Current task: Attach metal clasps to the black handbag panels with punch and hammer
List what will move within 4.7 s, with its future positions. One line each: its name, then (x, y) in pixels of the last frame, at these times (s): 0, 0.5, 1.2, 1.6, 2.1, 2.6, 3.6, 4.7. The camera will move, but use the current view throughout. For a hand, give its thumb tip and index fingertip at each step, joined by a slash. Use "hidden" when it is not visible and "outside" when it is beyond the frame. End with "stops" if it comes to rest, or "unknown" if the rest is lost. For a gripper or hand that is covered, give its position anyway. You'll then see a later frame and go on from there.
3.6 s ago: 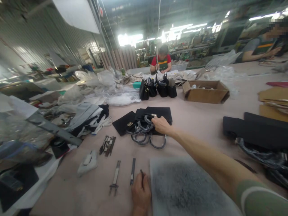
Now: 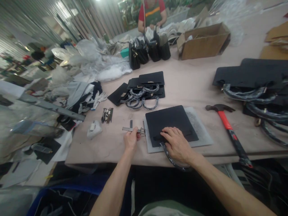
two-pronged metal punch: (133, 130) (136, 131) (137, 128) (144, 132) (142, 131) (140, 132) (144, 132) (146, 132)
left hand: (137, 127)/(138, 131) (143, 132)/(141, 129) (145, 130)/(145, 128) (151, 134)/(151, 133) (149, 132)/(149, 132) (147, 133)/(148, 132) (151, 135)/(151, 134) (152, 135)/(152, 134)
right hand: (167, 143)/(160, 135) (167, 143)/(160, 135) (167, 143)/(160, 135) (167, 144)/(160, 135) (161, 133)/(160, 134) (156, 134)/(159, 130) (159, 131)/(160, 131) (163, 148)/(157, 143)

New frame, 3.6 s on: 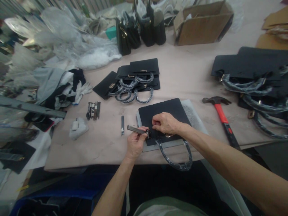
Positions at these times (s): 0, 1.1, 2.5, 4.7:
two-pronged metal punch: (138, 130) (140, 129) (147, 130) hidden
left hand: (146, 133)/(146, 132) (147, 133)/(147, 132) (152, 135)/(154, 133) unknown
right hand: (155, 127)/(155, 127) (159, 147)/(153, 141) (225, 117)/(229, 128) unknown

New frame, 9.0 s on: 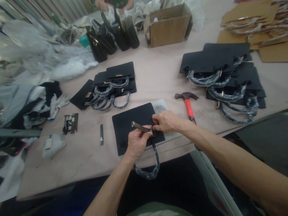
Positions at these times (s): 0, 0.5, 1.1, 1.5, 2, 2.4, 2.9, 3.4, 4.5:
two-pronged metal punch: (142, 127) (147, 127) (143, 125) (143, 125) (143, 125) (143, 124) (146, 130) (150, 132) (154, 128)
left hand: (151, 132)/(151, 128) (153, 131)/(154, 129) (151, 130)/(152, 128) (151, 130)/(152, 128) (151, 130)/(153, 129) (151, 130)/(152, 128) (152, 133)/(154, 131) (154, 134)/(155, 132) (156, 134)/(157, 135)
right hand: (154, 126)/(157, 124) (157, 125)/(157, 124) (169, 143)/(156, 138) (170, 144)/(156, 137) (171, 144)/(157, 138) (170, 145)/(155, 138) (171, 146)/(156, 138) (189, 128)/(187, 121) unknown

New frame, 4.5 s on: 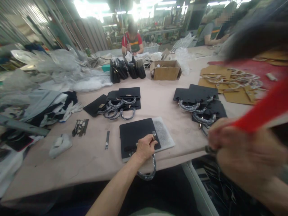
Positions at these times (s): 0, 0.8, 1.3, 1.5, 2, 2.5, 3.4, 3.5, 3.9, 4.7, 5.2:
two-pronged metal punch: (153, 136) (153, 138) (100, 136) (98, 141) (96, 147) stops
flat dark metal chisel: (107, 140) (107, 140) (107, 140) (107, 140) (107, 140) (107, 140) (107, 140) (107, 140) (107, 137) (125, 131) (131, 139)
left hand: (154, 141)/(155, 142) (154, 139)/(155, 140) (104, 142)/(101, 147) (101, 148)/(98, 150) (126, 150)/(130, 151) (127, 156)/(131, 152) (128, 153)/(131, 147) (127, 152)/(130, 146) (107, 142)/(103, 144) (130, 137)/(127, 133) (135, 142)/(135, 141)

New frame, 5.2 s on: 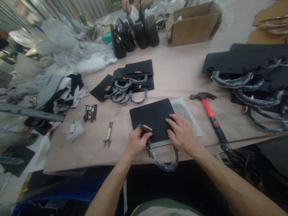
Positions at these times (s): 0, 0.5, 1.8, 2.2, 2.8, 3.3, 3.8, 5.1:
red and black claw hammer: (212, 118) (212, 118) (215, 121) (218, 118) (203, 140) (217, 119) stops
flat dark metal chisel: (145, 128) (148, 130) (151, 129) (153, 128) (153, 128) (152, 130) (150, 131) (155, 128)
left hand: (151, 133)/(151, 131) (152, 133)/(153, 131) (154, 133)/(155, 132) (155, 133)/(156, 132) (154, 133)/(155, 131) (155, 134)/(156, 132) (153, 133)/(155, 132) (157, 130)/(159, 129)
right hand: (169, 129)/(166, 120) (169, 129)/(166, 120) (210, 123)/(210, 120) (204, 129)/(205, 135) (198, 139)/(207, 146) (187, 124)/(184, 117) (166, 133)/(162, 131) (167, 133)/(163, 131)

